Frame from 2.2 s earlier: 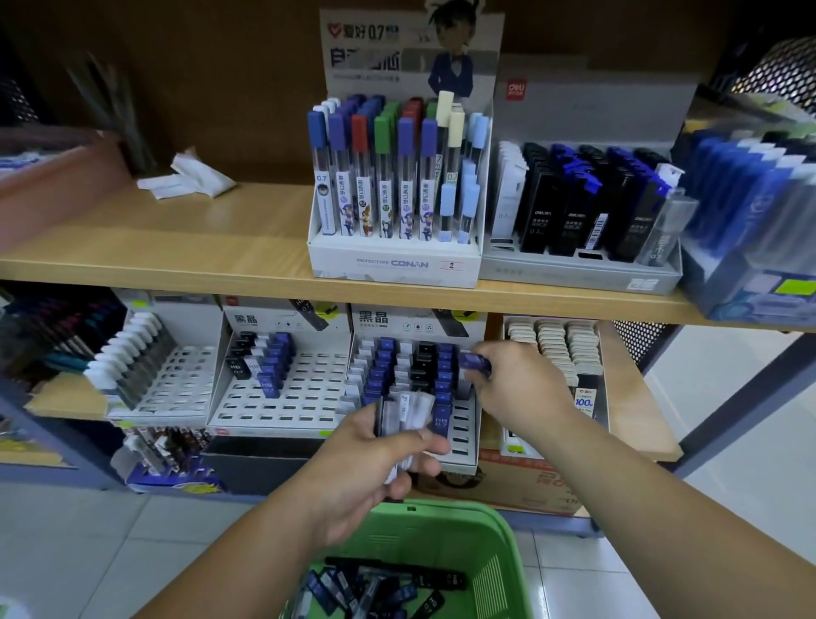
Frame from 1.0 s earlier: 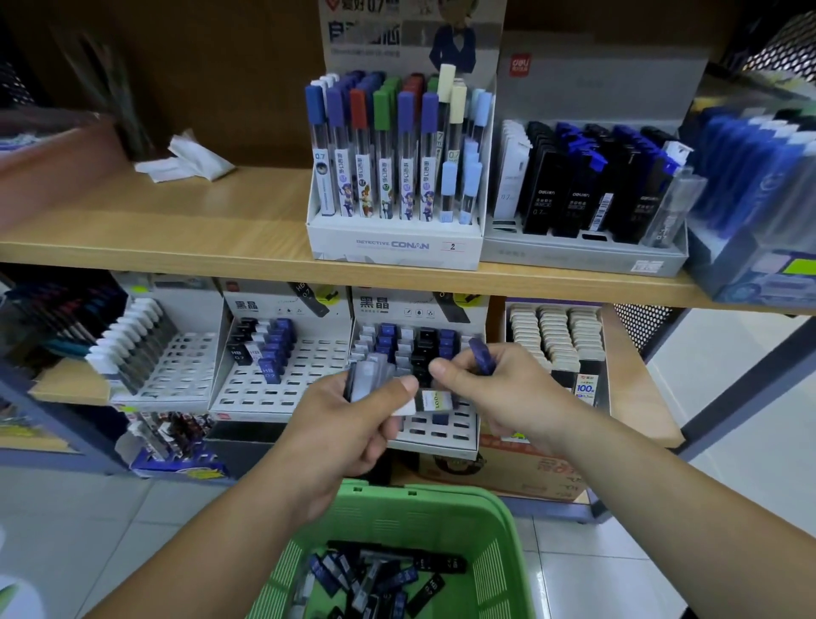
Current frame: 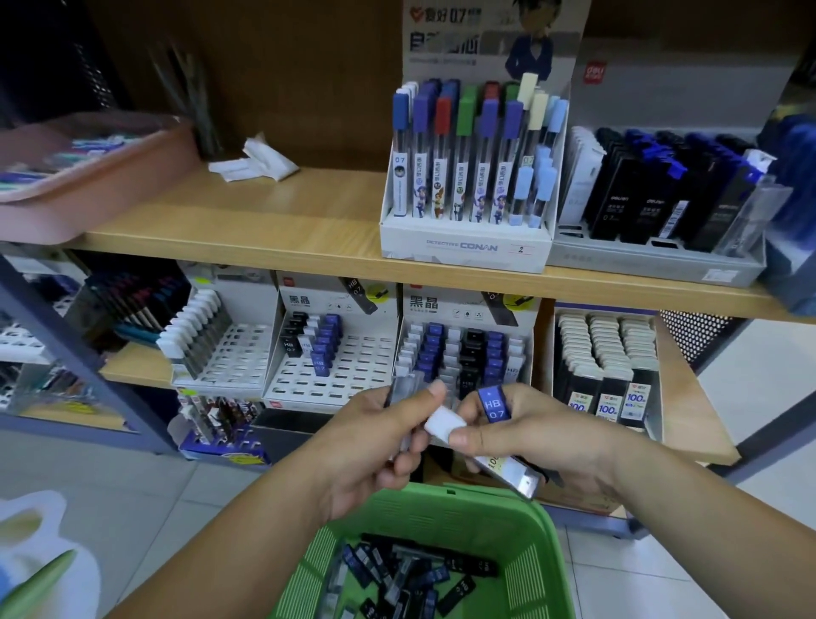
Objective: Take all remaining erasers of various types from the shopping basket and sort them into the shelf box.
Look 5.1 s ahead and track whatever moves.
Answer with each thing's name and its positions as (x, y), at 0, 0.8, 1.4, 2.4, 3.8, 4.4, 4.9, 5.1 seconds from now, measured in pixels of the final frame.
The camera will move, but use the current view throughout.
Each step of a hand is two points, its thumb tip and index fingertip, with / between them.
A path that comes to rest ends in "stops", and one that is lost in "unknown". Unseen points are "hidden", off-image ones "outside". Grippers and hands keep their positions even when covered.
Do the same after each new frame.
blue HB lead case: (495, 406) (469, 346) (241, 304) (228, 289) (220, 300) stops
white-capped lead case with 100 label: (482, 452) (440, 394) (240, 342) (239, 326) (231, 327) stops
bunch of grey and black lead cases: (405, 400) (386, 411) (158, 383) (189, 381) (168, 409) stops
left hand: (450, 388)/(435, 419) (437, 415)/(421, 416) (193, 378)/(185, 386) (207, 378)/(201, 372) (185, 408)/(177, 405) stops
right hand: (442, 438)/(454, 438) (429, 340)/(425, 345) (216, 320)/(229, 307) (212, 308)/(217, 301) (213, 309)/(215, 310) (212, 312)/(214, 310) (208, 308)/(213, 306) (210, 314)/(218, 312)

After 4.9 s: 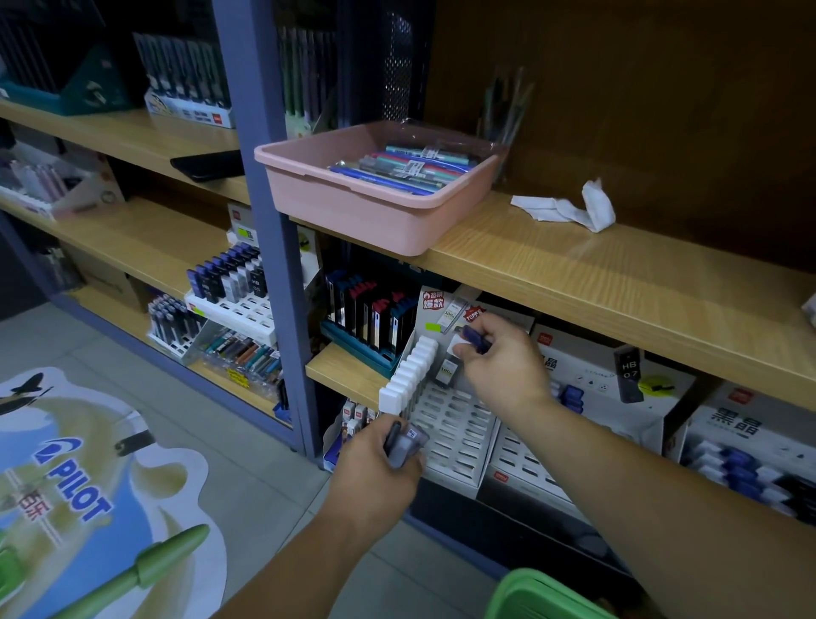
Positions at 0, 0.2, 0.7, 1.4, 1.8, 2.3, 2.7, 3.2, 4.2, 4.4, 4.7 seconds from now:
blue HB lead case: (474, 340) (472, 345) (463, 353) (558, 399) (600, 448) (606, 400) (584, 401) (593, 384) (574, 394) (566, 408) (570, 395)
white-capped lead case with 100 label: (449, 366) (448, 369) (445, 367) (447, 346) stops
bunch of grey and black lead cases: (404, 444) (405, 442) (404, 428) (488, 437) (512, 436) (510, 432) (502, 439) (497, 421) (499, 436) (489, 436) (497, 424)
grey HB lead case: hidden hidden hidden (521, 448) (557, 461) (578, 427) (556, 424) (549, 430) (554, 426) (552, 427) (560, 435)
left hand: (422, 448)/(419, 441) (421, 447)/(417, 443) (428, 434)/(423, 426) (520, 451)/(514, 442) (565, 451)/(540, 452) (544, 450)/(532, 451) (545, 455)/(495, 431) (533, 432)/(514, 429) (527, 463)/(512, 446) (515, 455)/(498, 440) (547, 454)/(520, 444)
right hand: (458, 344)/(469, 345) (457, 351)/(471, 353) (450, 355)/(448, 355) (521, 412)/(525, 418) (571, 489)/(572, 476) (571, 411)/(569, 403) (558, 413)/(568, 406) (562, 401)/(563, 392) (553, 406)/(563, 411) (547, 413)/(572, 425) (534, 413)/(534, 404)

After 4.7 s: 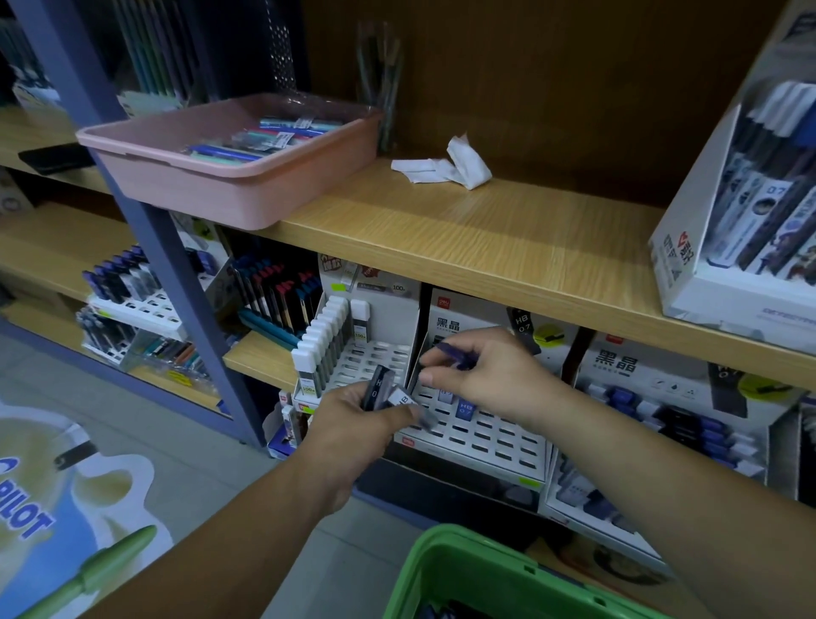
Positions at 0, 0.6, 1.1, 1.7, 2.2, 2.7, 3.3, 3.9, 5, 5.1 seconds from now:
blue HB lead case: (455, 355) (476, 351) (476, 362) (467, 369) (474, 372) (463, 374) (462, 380) (466, 363) (437, 357) (439, 357)
bunch of grey and black lead cases: (385, 392) (399, 389) (385, 391) (395, 386) (412, 366) (409, 380) (396, 397) (410, 388) hidden hidden
grey HB lead case: (408, 405) (458, 390) (450, 390) (450, 395) hidden hidden hidden hidden hidden hidden
grey HB lead case: hidden hidden hidden (424, 408) (439, 393) (446, 398) (446, 406) stops
left hand: (430, 414)/(412, 408) (409, 390)/(404, 410) (410, 390)/(403, 404) (407, 402)/(404, 392) (425, 379)/(434, 373) (423, 377)/(427, 405) (404, 400)/(400, 401) (392, 374)/(402, 399) (395, 417)/(401, 411) (396, 418)/(402, 411)
right hand: (421, 376)/(422, 368) (450, 364)/(452, 359) (447, 375)/(457, 371) (443, 388)/(451, 384) (442, 401)/(447, 382) (444, 383)/(434, 370) (442, 394)/(451, 392) (427, 384)/(426, 374) (418, 377)/(409, 363) (422, 376)/(413, 368)

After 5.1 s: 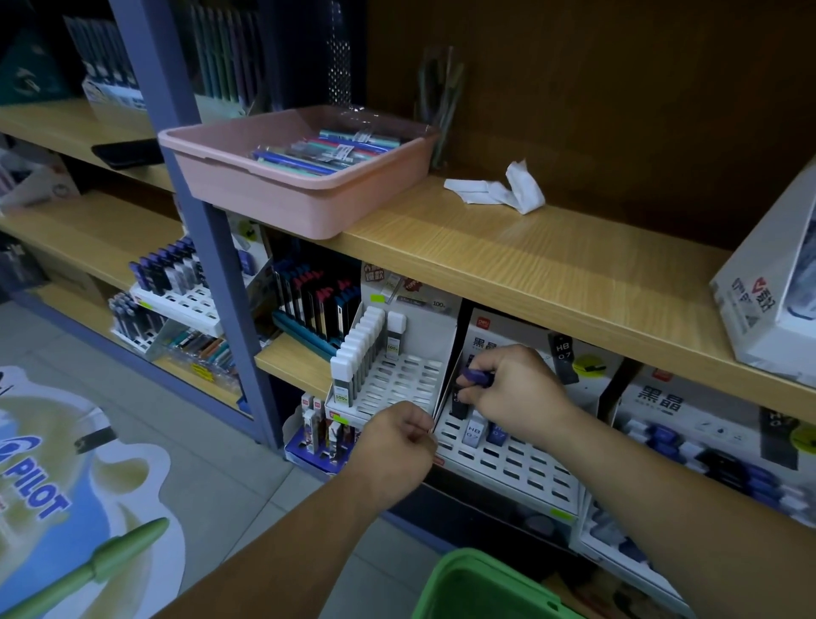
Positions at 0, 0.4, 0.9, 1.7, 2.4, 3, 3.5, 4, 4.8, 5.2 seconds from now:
blue HB lead case: (477, 378) (472, 377) (534, 379) (548, 393) (499, 408) (501, 422) (566, 384) (547, 423) (505, 419) (503, 426)
grey HB lead case: hidden hidden (528, 420) (501, 430) (470, 439) (473, 437) stops
black HB lead case: hidden hidden hidden hidden hidden hidden (552, 439) (524, 445) (449, 395) (466, 405)
left hand: (427, 435)/(434, 429) (429, 438)/(437, 429) (524, 449)/(496, 443) (467, 454)/(470, 445) (445, 476)/(450, 460) (464, 477)/(464, 472) (551, 477)/(522, 476) (508, 477)/(492, 482) (445, 390)/(442, 369) (457, 402)/(464, 387)
right hand: (458, 395)/(451, 386) (459, 391)/(466, 394) (520, 335)/(519, 380) (508, 413)/(516, 397) (470, 424)/(501, 429) (473, 433)/(487, 450) (542, 365)/(531, 406) (547, 391)/(531, 416) (510, 418)/(521, 412) (507, 430)/(524, 429)

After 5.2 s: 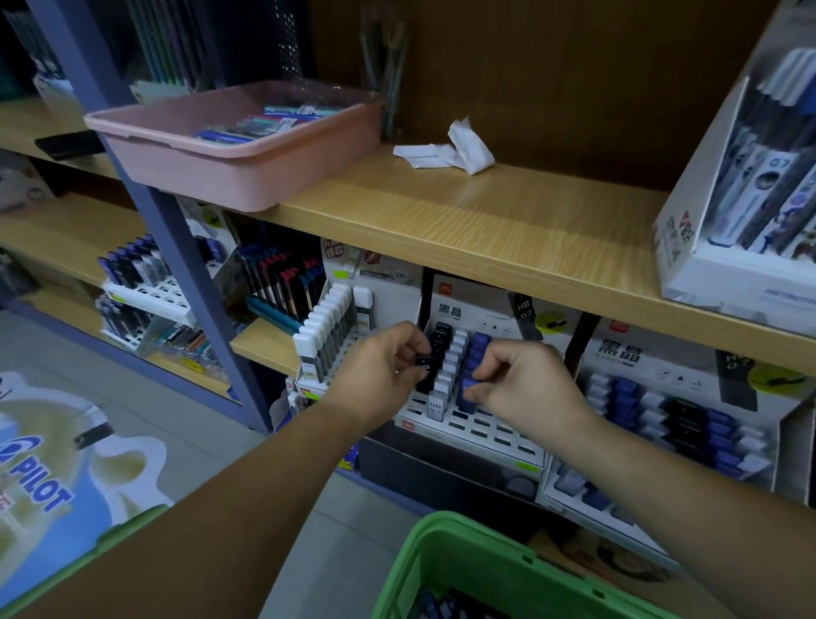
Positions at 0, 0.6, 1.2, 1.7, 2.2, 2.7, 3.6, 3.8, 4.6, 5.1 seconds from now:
left hand: (420, 371)/(425, 355) (410, 373)/(426, 366) (413, 409)/(419, 394) (408, 438)/(396, 415) outside/(445, 597) outside outside outside outside outside
right hand: (470, 394)/(484, 392) (470, 391)/(486, 384) (471, 398)/(482, 394) (460, 407)/(477, 402) outside outside outside outside outside outside

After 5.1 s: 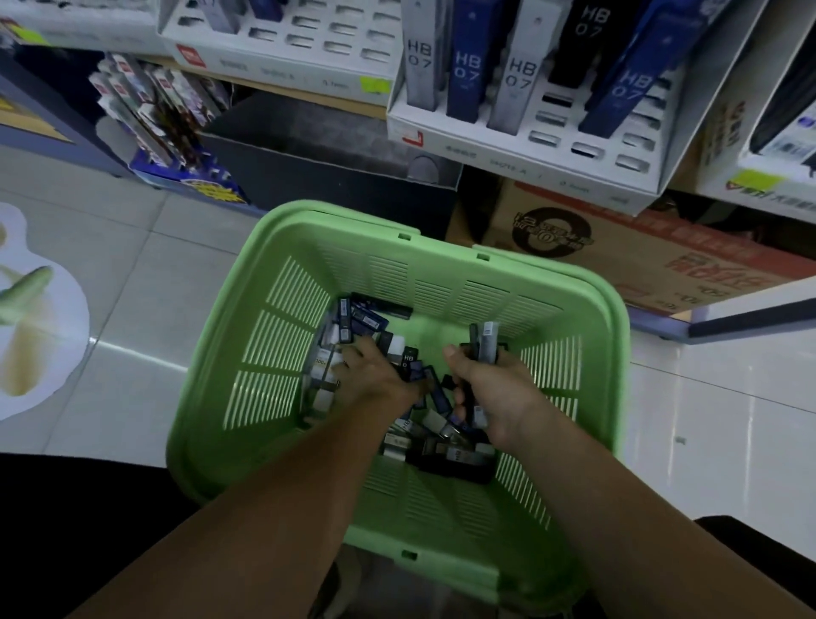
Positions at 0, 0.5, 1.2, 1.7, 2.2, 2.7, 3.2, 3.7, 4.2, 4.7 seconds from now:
handful of grey and dark lead cases: (483, 361) (494, 363) (489, 354) (459, 364) (469, 322) outside (333, 114) (381, 126) (499, 117) (539, 39)
handful of blue, black and white lead cases: (398, 359) (405, 357) (387, 368) (363, 379) (303, 396) hidden hidden hidden hidden hidden
left hand: (433, 383)/(365, 341) (424, 383)/(390, 349) (409, 372)/(385, 359) (408, 314)/(393, 324) (412, 284)/(397, 305) (361, 224)/(382, 164) outside outside outside/(257, 52) outside/(392, 96)
right hand: (445, 351)/(456, 361) (452, 365)/(464, 364) (446, 366)/(458, 366) (395, 379)/(422, 381) (394, 331)/(414, 342) outside/(249, 49) (146, 210)/(259, 202) (246, 203)/(324, 208) (376, 157)/(429, 178) (329, 39)/(406, 152)

